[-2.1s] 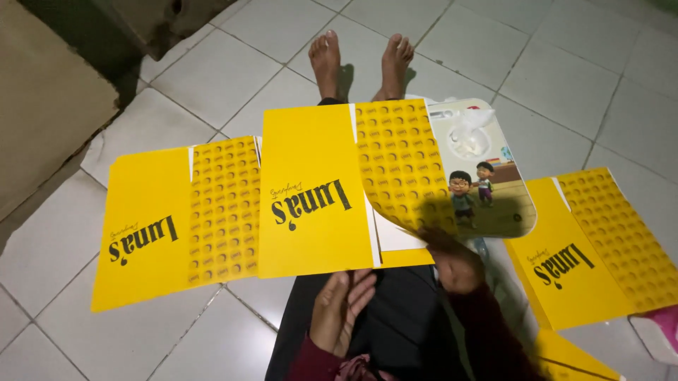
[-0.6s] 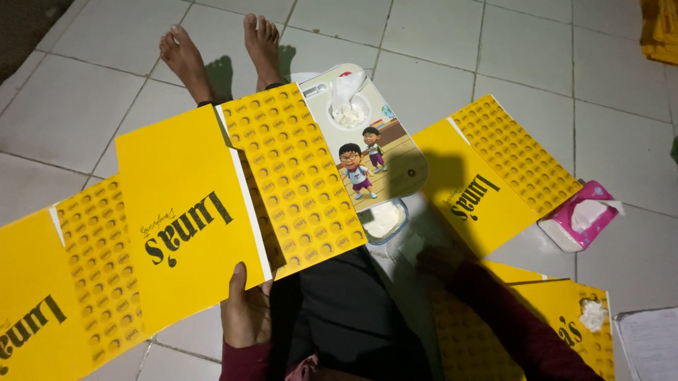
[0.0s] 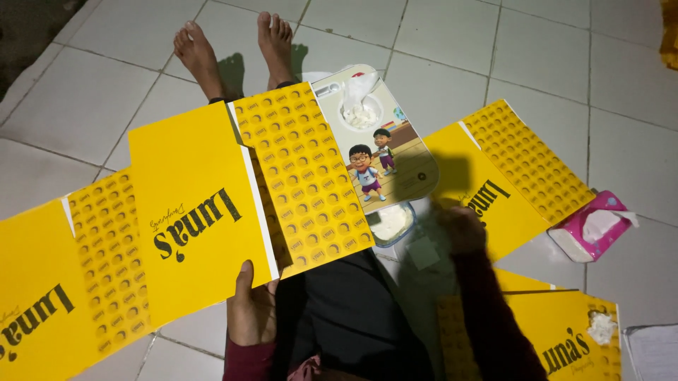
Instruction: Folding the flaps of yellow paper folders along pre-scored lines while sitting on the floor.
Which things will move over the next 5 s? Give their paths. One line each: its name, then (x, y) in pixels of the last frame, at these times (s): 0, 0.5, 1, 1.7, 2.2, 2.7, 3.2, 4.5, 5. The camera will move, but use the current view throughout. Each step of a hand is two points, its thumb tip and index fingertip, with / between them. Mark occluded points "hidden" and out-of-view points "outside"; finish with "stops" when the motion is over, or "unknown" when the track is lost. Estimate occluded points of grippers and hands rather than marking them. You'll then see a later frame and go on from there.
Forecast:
yellow Luna's paper folder: (246, 199) (245, 195) (241, 197) (238, 199) (233, 200) (230, 200) (236, 199) (238, 200) (242, 202)
small glue applicator stick: hidden hidden hidden (306, 276) (284, 248) (289, 290) (269, 225) (273, 238) (254, 190)
left hand: (245, 267)/(248, 251) (244, 267)/(247, 251) (246, 270)/(245, 251) (262, 280)/(264, 265) (261, 282)/(265, 268) (260, 281)/(263, 269) (263, 281)/(267, 269) (266, 282)/(271, 275) (267, 284)/(264, 266)
right hand: (443, 217)/(446, 212) (385, 215)/(384, 204) (438, 208)/(424, 204) (330, 279)/(329, 271) (303, 254)/(298, 249) (308, 295)/(306, 291) (287, 231)/(278, 222) (292, 242)/(280, 233) (270, 190)/(260, 184)

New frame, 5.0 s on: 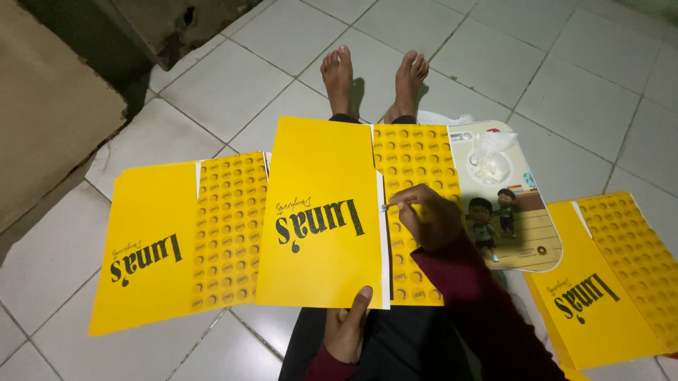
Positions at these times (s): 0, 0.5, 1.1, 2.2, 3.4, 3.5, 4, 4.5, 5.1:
small glue applicator stick: (392, 205) (387, 224) (382, 180) (382, 190) (378, 177) (379, 178) (381, 208) (384, 251) (536, 287)
left hand: (367, 293)/(362, 275) (363, 292)/(358, 272) (364, 292)/(358, 273) (364, 291)/(361, 272) (363, 291)/(359, 271) (364, 291)/(358, 270) (364, 290)/(359, 272) (364, 290)/(362, 272) (350, 297)/(350, 279)
right hand: (405, 209)/(401, 202) (403, 231)/(396, 226) (395, 184)/(388, 182) (390, 194)/(390, 196) (391, 178)/(384, 182) (390, 183)/(385, 188) (388, 219)/(384, 215) (398, 274)/(390, 267) (563, 307)/(567, 301)

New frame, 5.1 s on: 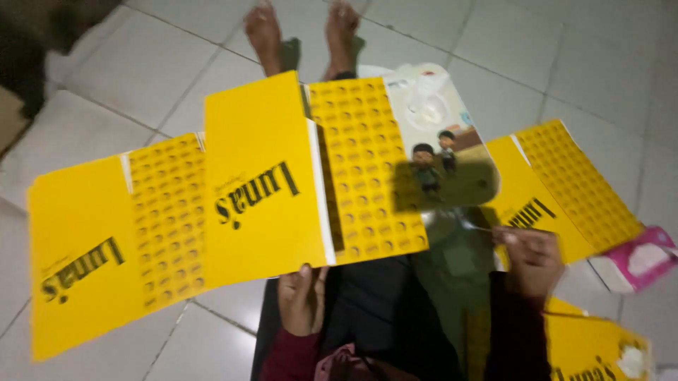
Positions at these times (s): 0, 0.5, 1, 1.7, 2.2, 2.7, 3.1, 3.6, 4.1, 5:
small glue applicator stick: (483, 230) (430, 222) (429, 223) (439, 221) (375, 277) (363, 263) (356, 254) (360, 259) (360, 267) (502, 249)
left hand: (307, 270)/(306, 253) (306, 265)/(306, 246) (307, 264)/(306, 244) (303, 260)/(306, 250) (313, 252)/(320, 257) (311, 252)/(320, 253) (311, 252)/(320, 250) (311, 253)/(320, 250) (311, 253)/(321, 248) (309, 255)/(314, 248)
right hand: (507, 244)/(510, 238) (436, 229)/(437, 225) (437, 229)/(439, 226) (475, 234)/(474, 233) (403, 291)/(417, 288) (386, 277)/(395, 271) (380, 268)/(388, 264) (384, 274)/(392, 269) (385, 281)/(394, 275) (521, 266)/(520, 271)

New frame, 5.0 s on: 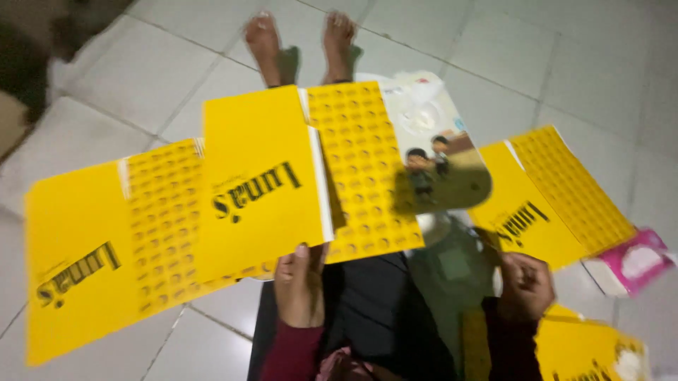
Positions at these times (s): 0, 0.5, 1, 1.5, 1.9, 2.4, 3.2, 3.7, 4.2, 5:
small glue applicator stick: (489, 243) (463, 265) hidden hidden hidden hidden hidden hidden hidden hidden
left hand: (302, 251)/(307, 245) (306, 252)/(305, 236) (306, 258)/(308, 246) (310, 261)/(309, 251) (310, 264)/(316, 252) (311, 265)/(315, 249) (314, 259)/(320, 252) (313, 262)/(319, 254) (308, 173)/(312, 161) (315, 170)/(318, 159)
right hand: (508, 260)/(507, 264) (461, 281)/(469, 270) (375, 265)/(363, 255) (380, 259)/(383, 229) (366, 259)/(370, 227) (363, 259)/(364, 227) (360, 273)/(360, 273) (340, 252)/(335, 248) (336, 247)/(336, 250) (336, 248)/(335, 251)

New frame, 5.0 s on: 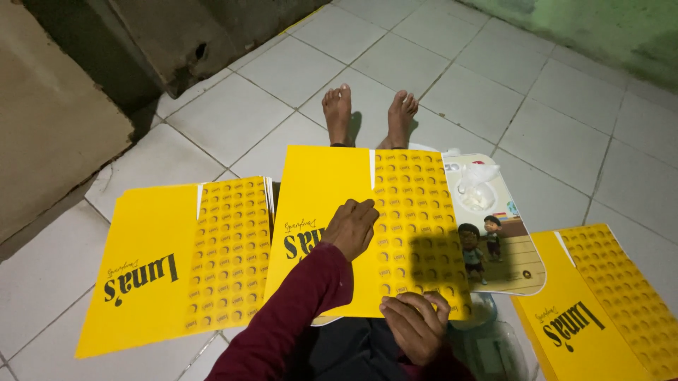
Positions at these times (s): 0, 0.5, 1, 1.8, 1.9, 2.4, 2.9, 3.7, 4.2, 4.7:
left hand: (370, 225)/(375, 216) (373, 222)/(373, 213) (372, 217)/(372, 209) (371, 219)/(376, 201) (372, 220)/(376, 201) (386, 256)/(378, 201) (383, 265)/(375, 204) (374, 251)/(373, 205) stops
right hand: (383, 307)/(381, 310) (384, 302)/(383, 304) (387, 301)/(387, 299) (390, 304)/(388, 298) (390, 304)/(388, 298) (395, 312)/(389, 299) (398, 316)/(386, 302) (391, 307)/(384, 299) stops

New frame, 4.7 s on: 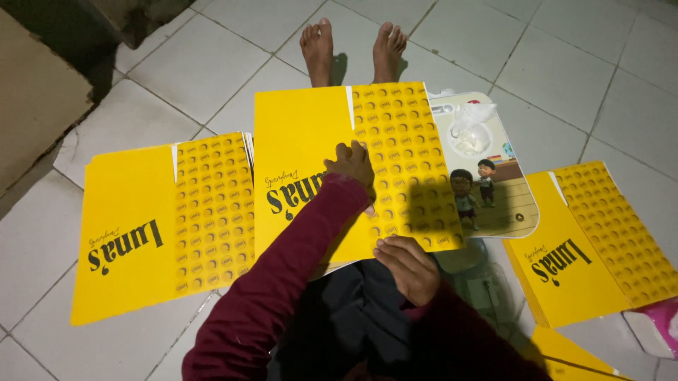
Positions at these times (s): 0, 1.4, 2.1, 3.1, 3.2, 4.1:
crumpled white tissue: hidden (377, 248) (370, 230) (367, 219) (368, 223) (374, 255)
left hand: (362, 201)/(359, 153) (364, 211)/(360, 155) (361, 208)/(362, 154) (362, 209)/(362, 154) (364, 208)/(361, 154) (355, 182)/(362, 158)
right hand: (378, 256)/(369, 249) (384, 259)/(364, 244) (374, 235)/(359, 229) (372, 233)/(363, 229) (370, 229)/(359, 228) (368, 263)/(360, 257)

